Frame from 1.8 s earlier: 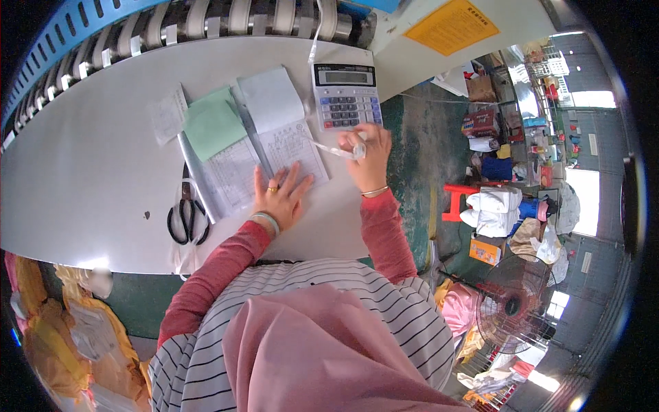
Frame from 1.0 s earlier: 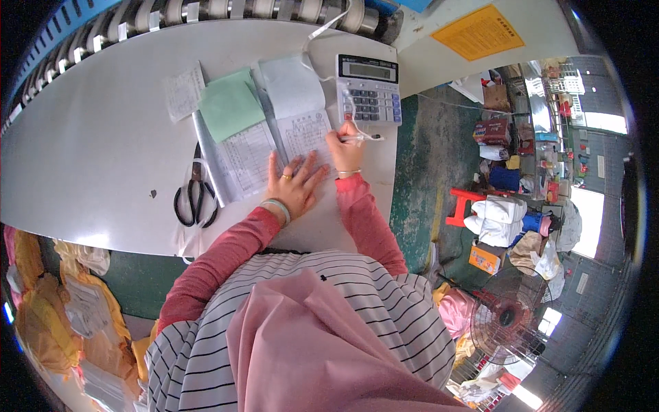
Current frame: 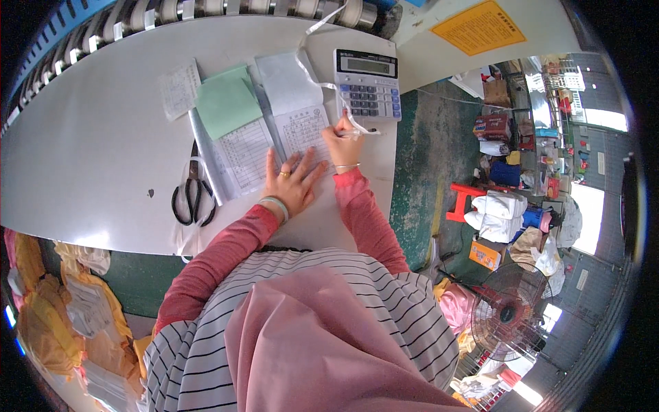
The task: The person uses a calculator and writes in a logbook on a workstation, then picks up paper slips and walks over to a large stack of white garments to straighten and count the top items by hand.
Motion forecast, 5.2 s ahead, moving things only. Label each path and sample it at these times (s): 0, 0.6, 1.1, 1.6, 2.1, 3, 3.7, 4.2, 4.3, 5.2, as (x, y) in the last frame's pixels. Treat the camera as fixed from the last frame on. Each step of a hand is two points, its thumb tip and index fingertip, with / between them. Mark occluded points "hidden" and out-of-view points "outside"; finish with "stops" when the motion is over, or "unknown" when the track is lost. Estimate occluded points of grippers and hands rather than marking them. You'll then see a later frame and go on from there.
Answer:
pen tied with white ribbon: (355, 133) (385, 139) (357, 123) (366, 115) (375, 110) (378, 127) (368, 131) (378, 129) (371, 118) (383, 116)
right hand: (329, 128)/(337, 135) (373, 120)/(372, 121) (368, 119)/(359, 108) (377, 114)/(367, 104) (386, 109)/(377, 102) (393, 123)/(383, 110) (375, 124)/(364, 113) (384, 126)/(374, 119) (383, 120)/(373, 115) (389, 116)/(378, 105)

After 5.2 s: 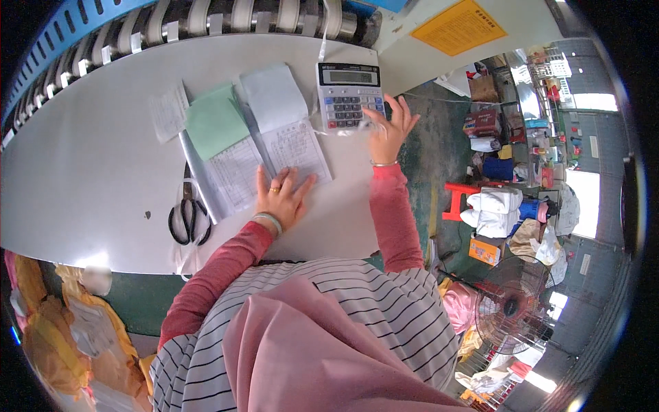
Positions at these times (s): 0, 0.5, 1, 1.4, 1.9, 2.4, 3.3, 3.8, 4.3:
pen tied with white ribbon: (370, 126) (378, 136) (365, 147) (344, 140) (344, 153) (342, 154) (360, 150) (407, 114) (342, 136)
right hand: (375, 125)/(363, 115) (387, 132)/(379, 124) (355, 136)/(352, 132) (320, 139)/(324, 142) (320, 149)/(330, 153) (316, 152)/(328, 156) (331, 143)/(337, 150) (398, 95)/(387, 91) (350, 127)/(340, 118)

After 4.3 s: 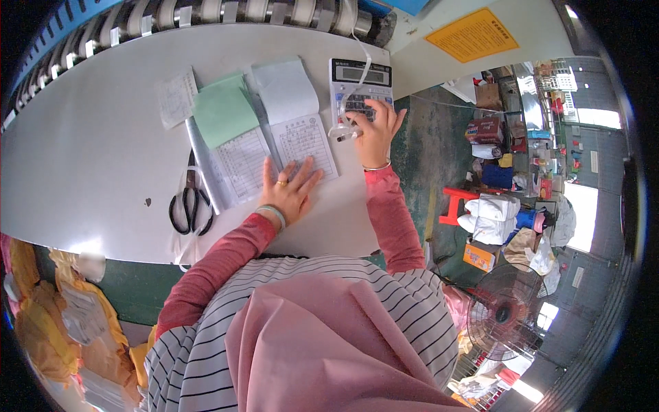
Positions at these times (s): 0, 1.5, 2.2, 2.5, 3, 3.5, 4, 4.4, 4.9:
pen tied with white ribbon: (351, 134) (363, 142) (370, 116) (352, 112) (369, 154) (367, 132) (367, 132) (375, 146) (372, 133)
right hand: (359, 125)/(350, 116) (374, 130)/(362, 123) (378, 115)/(372, 109) (366, 107)/(356, 100) (380, 143)/(370, 134) (375, 125)/(372, 123) (381, 128)/(369, 118) (388, 143)/(378, 128) (381, 128)/(374, 121)

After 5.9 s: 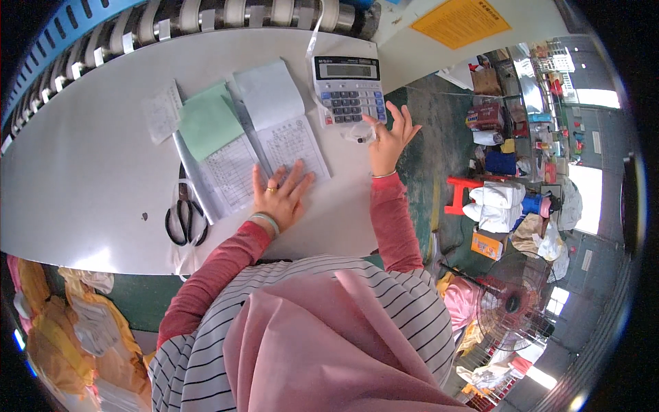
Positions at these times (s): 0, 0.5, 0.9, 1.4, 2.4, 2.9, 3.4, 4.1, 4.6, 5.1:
pen tied with white ribbon: (367, 135) (358, 119) (362, 122) (366, 148) (355, 125) (360, 132) (363, 115) (365, 129) (341, 122) (353, 117)
right hand: (377, 126)/(366, 121) (365, 113)/(363, 112) (370, 119)/(364, 113) (376, 141)/(367, 132) (361, 119)/(357, 116) (367, 124)/(363, 123) (370, 114)/(365, 110) (375, 127)/(370, 123) (352, 119)/(345, 116) (362, 112)/(355, 109)

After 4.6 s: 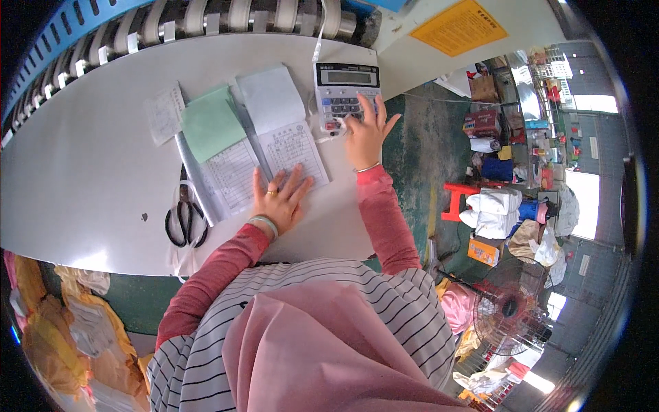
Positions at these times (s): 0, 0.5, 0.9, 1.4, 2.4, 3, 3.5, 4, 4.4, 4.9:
pen tied with white ribbon: (341, 128) (353, 123) (363, 153) (362, 157) (339, 123) (351, 128) (376, 137) (368, 140) (352, 156) (349, 151)
right hand: (352, 125)/(345, 122) (362, 119)/(355, 115) (375, 144)/(361, 136) (373, 147)/(361, 141) (349, 117)/(343, 111) (361, 127)/(355, 122) (389, 133)/(379, 125) (375, 142)/(372, 135) (341, 146)/(335, 154) (326, 147)/(335, 148)

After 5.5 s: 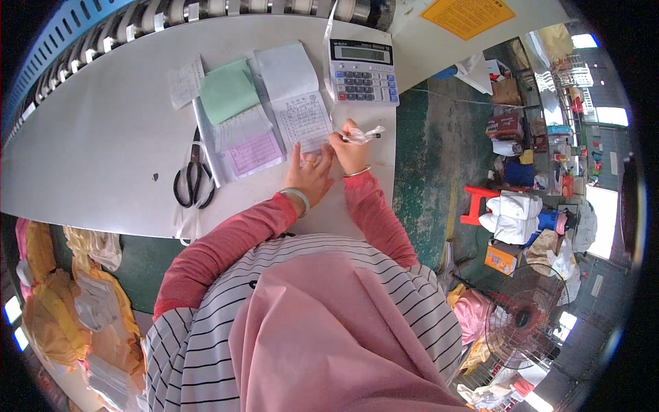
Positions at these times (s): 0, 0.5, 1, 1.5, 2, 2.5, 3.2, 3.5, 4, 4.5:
pen tied with white ribbon: (357, 137) (357, 138) (357, 138) (366, 142) (365, 142) (366, 143) (375, 138) (353, 158) (347, 156) (347, 156)
left hand: (330, 181)/(330, 150) (329, 182)/(330, 152) (329, 183)/(331, 153) (330, 182)/(332, 153) (331, 183)/(332, 153) (332, 183)/(333, 153) (328, 182)/(329, 153) (308, 193)/(307, 164) stops
right hand: (334, 133)/(347, 138) (333, 134)/(347, 138) (334, 135)/(347, 139) (342, 137)/(355, 143) (337, 138)/(351, 142) (339, 137)/(352, 142) (351, 133)/(362, 142) (327, 148)/(340, 156) (321, 151)/(334, 155) (321, 152)/(335, 156)

